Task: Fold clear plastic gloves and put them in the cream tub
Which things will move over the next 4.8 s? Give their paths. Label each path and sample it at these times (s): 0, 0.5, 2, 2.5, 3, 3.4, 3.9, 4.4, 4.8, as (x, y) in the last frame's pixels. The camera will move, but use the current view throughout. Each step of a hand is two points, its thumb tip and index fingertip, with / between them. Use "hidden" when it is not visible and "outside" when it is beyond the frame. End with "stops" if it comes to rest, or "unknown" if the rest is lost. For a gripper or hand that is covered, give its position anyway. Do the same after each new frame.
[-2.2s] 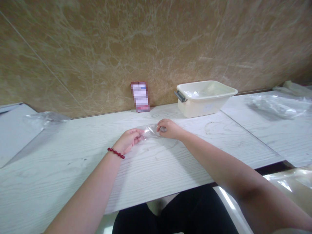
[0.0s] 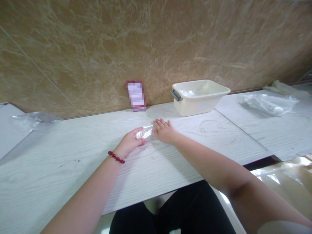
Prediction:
clear plastic glove: (147, 132) (146, 121) (147, 123) (148, 128) (149, 132) (148, 137) (146, 137) (149, 135) (141, 128)
left hand: (146, 140)/(145, 128) (139, 129)/(133, 115) (139, 129)/(139, 119) (141, 135)/(142, 126) (142, 139)/(144, 131) (148, 142)/(152, 133) (150, 144)/(152, 130) (146, 143)/(147, 129) (142, 136)/(144, 120)
right hand: (154, 130)/(154, 123) (161, 112)/(157, 114) (155, 119)/(156, 121) (156, 119)/(157, 125) (157, 130)/(163, 131) (147, 131)/(143, 126) (149, 137)/(149, 128) (160, 127)/(162, 119) (154, 119)/(149, 125)

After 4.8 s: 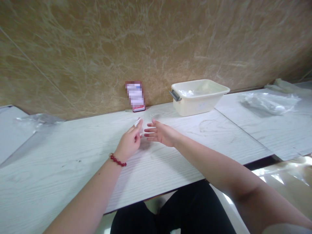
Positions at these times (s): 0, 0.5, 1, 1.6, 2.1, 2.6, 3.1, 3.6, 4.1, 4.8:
clear plastic glove: (140, 129) (149, 124) (150, 127) (154, 134) (153, 141) (149, 130) (151, 128) (150, 132) (150, 131) (151, 122)
left hand: (141, 137)/(143, 121) (140, 131)/(141, 125) (144, 134)/(142, 125) (147, 141)/(148, 136) (148, 143)/(150, 136) (146, 136)/(144, 127) (150, 138)/(148, 126) (147, 134)/(146, 123) (148, 136)/(146, 121) (141, 130)/(140, 119)
right hand: (153, 119)/(147, 126) (153, 125)/(150, 120) (152, 127)/(148, 121) (158, 122)/(158, 114) (147, 133)/(143, 129) (155, 120)/(157, 132) (155, 124)/(155, 125) (153, 125)/(152, 125) (155, 122)/(154, 123) (158, 115)/(157, 117)

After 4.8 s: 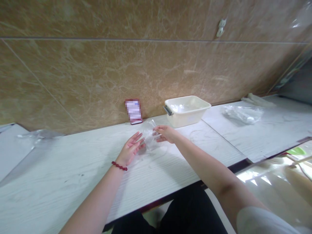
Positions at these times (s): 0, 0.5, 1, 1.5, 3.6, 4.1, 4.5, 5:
clear plastic glove: (149, 135) (174, 93) (180, 99) (179, 107) hidden (177, 110) stops
left hand: (140, 142)/(139, 133) (142, 144)/(140, 133) (142, 143)/(141, 134) (142, 143)/(141, 135) (143, 144)/(144, 139) stops
right hand: (154, 129)/(153, 130) (178, 91)/(177, 92) (185, 96)/(183, 96) (182, 106)/(182, 105) unknown

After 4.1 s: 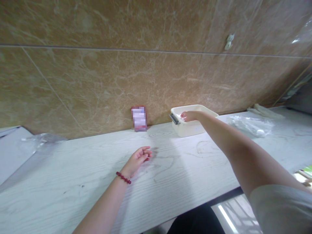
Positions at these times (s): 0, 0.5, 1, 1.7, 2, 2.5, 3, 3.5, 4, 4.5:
left hand: (148, 155)/(150, 148) (148, 155)/(150, 149) (148, 155)/(150, 149) (149, 153)/(150, 149) (148, 152)/(150, 149) (147, 152)/(148, 146) (139, 146)/(140, 142) (92, 146)/(94, 140) (61, 152)/(61, 149) (56, 147)/(56, 145)

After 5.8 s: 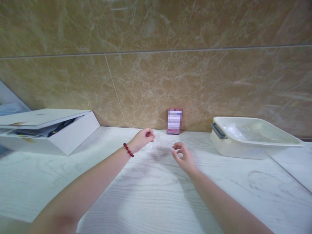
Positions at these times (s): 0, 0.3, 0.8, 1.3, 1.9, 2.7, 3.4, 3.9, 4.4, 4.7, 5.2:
clear plastic glove: (162, 144) (173, 157) (196, 187) (192, 172) (185, 175) (188, 178) (195, 189) (192, 180) (189, 169) (190, 170) (191, 171)
left hand: (154, 137)/(153, 136) (159, 139)/(156, 138) (168, 148)/(167, 145) (158, 138)/(160, 138) (163, 149)/(162, 145) (168, 157)/(169, 150) (172, 165)/(170, 161) (167, 158)/(165, 151) (159, 142)/(161, 143) (159, 142)/(168, 147) (166, 151)/(167, 145)
right hand: (173, 151)/(174, 146) (172, 153)/(174, 145) (177, 154)/(174, 153) (185, 147)/(183, 150) (187, 148)/(182, 148) (185, 147)/(182, 146) (192, 141)/(189, 142) (197, 141)/(195, 141) (201, 141)/(197, 139) stops

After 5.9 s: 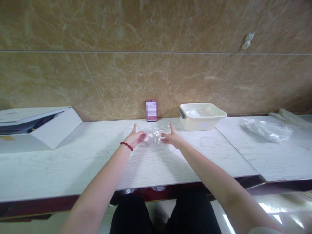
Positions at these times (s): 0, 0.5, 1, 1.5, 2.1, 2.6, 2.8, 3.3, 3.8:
clear plastic glove: (154, 136) (153, 138) (153, 123) (152, 127) (155, 146) (155, 145) (155, 145) (156, 144) (154, 143)
left hand: (145, 132)/(135, 126) (142, 127)/(143, 124) (144, 107)/(144, 107) (141, 126)/(141, 124) (144, 159)/(145, 154) (160, 169)/(159, 159) (165, 174)/(163, 158) (171, 180)/(165, 160) (171, 182)/(165, 161)
right hand: (161, 134)/(170, 125) (164, 127)/(163, 126) (163, 105)/(162, 105) (164, 125)/(162, 125) (166, 158)/(163, 156) (169, 162)/(164, 160) (172, 168)/(165, 162) (156, 156)/(150, 149) (158, 151)/(154, 142)

